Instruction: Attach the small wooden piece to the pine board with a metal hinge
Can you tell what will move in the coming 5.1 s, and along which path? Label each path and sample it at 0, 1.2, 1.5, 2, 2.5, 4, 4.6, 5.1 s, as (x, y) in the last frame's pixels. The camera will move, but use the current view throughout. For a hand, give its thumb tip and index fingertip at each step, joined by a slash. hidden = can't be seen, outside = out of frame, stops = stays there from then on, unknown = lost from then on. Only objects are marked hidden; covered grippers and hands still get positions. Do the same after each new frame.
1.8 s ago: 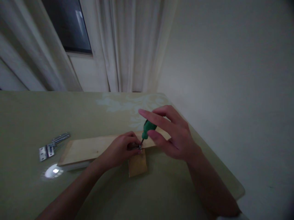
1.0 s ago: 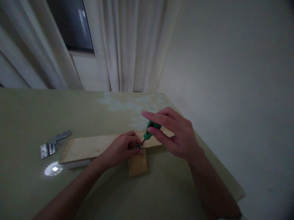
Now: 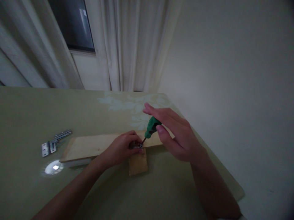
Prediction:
green-handled screwdriver: (150, 130) (150, 130) (151, 133) (152, 133) (154, 133) (155, 133) (151, 132) (150, 130)
right hand: (156, 128)/(143, 108) (154, 127)/(148, 107) (149, 130)/(146, 116) (149, 130)/(146, 115) (146, 132)/(143, 113) (147, 130)/(145, 114) (158, 129)/(144, 105) (157, 129)/(142, 110)

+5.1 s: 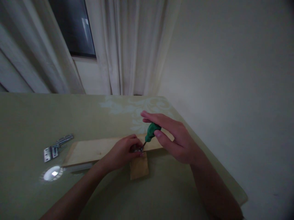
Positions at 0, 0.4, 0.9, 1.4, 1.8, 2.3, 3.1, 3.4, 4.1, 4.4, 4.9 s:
green-handled screwdriver: (150, 134) (151, 135) (150, 135) (148, 133) (149, 133) (150, 133) (151, 135) (150, 133) (151, 133) (154, 139) (152, 139)
right hand: (157, 132)/(142, 114) (154, 134)/(144, 116) (153, 135)/(144, 113) (154, 133)/(144, 112) (154, 130)/(142, 115) (157, 127)/(144, 114) (147, 130)/(147, 122) (156, 130)/(143, 116) (151, 132)/(147, 120) (152, 134)/(157, 131) (149, 134)/(157, 126)

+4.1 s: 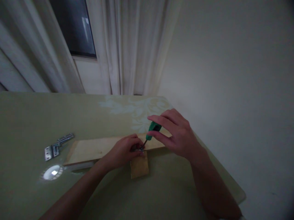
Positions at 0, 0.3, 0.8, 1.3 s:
green-handled screwdriver: (152, 132) (155, 138) (152, 139) (148, 135)
right hand: (151, 131)/(148, 119) (152, 133)/(158, 130) (150, 134)/(158, 126) (151, 139)/(146, 129)

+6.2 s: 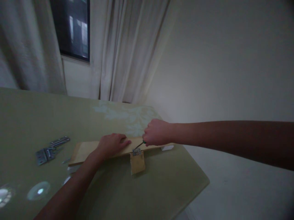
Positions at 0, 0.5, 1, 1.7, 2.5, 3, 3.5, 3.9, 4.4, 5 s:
green-handled screwdriver: hidden (136, 143) (137, 144) (143, 138) (148, 134) (158, 135) (158, 134) (156, 134) stops
small square wooden piece: (138, 163) (138, 163) (138, 163) (138, 163) (138, 163) (142, 163) (141, 145) (139, 142) (139, 142) (141, 144)
left hand: (130, 140)/(125, 143) (129, 140)/(124, 143) (129, 140)/(124, 143) (130, 140)/(124, 144) (130, 140)/(124, 144) (140, 171)/(145, 146) (143, 145)/(138, 152) (142, 137)/(137, 145) (140, 141)/(137, 142) (141, 142)/(139, 146)

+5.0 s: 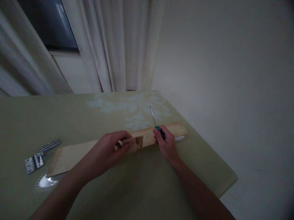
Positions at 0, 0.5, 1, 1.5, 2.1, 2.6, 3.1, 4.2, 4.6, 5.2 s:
green-handled screwdriver: (157, 126) (177, 120) (176, 122) (173, 123) (171, 123) (163, 123) (162, 135) (135, 133) (138, 132) (141, 136)
small square wooden piece: (133, 144) (132, 141) (135, 154) (134, 164) stops
small metal hinge: hidden hidden (137, 148) (132, 151) stops
left hand: (133, 142)/(132, 146) (131, 139)/(130, 140) (133, 159)/(134, 158) (130, 152)/(130, 141) (126, 146)/(130, 141) (127, 147)/(126, 133) (128, 147)/(127, 133) stops
right hand: (154, 129)/(154, 135) (180, 118)/(171, 122) (178, 120)/(169, 121) (175, 122)/(167, 119) (172, 122)/(166, 120) (163, 126)/(163, 121) (162, 132)/(169, 127) (136, 131)/(125, 116) (134, 130)/(132, 119) (137, 138)/(132, 128)

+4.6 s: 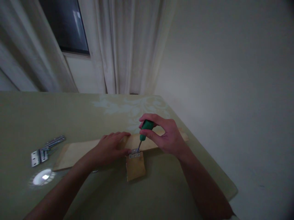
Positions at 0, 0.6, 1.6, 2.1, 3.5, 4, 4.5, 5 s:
green-handled screwdriver: (144, 134) (147, 138) (152, 151) (145, 144) (138, 134) (140, 137) (142, 138) (140, 144)
left hand: (131, 149)/(130, 136) (131, 149)/(131, 137) (130, 149)/(129, 135) (130, 147)/(130, 135) (129, 147)/(130, 135) (101, 179)/(108, 168) (113, 197)/(115, 186) (128, 163)/(133, 148)
right hand: (140, 132)/(139, 121) (144, 140)/(140, 130) (141, 151)/(158, 151) (139, 142)/(151, 140) (140, 131)/(137, 120) (139, 133)/(134, 121) (142, 134)/(137, 126) (138, 141)/(133, 137)

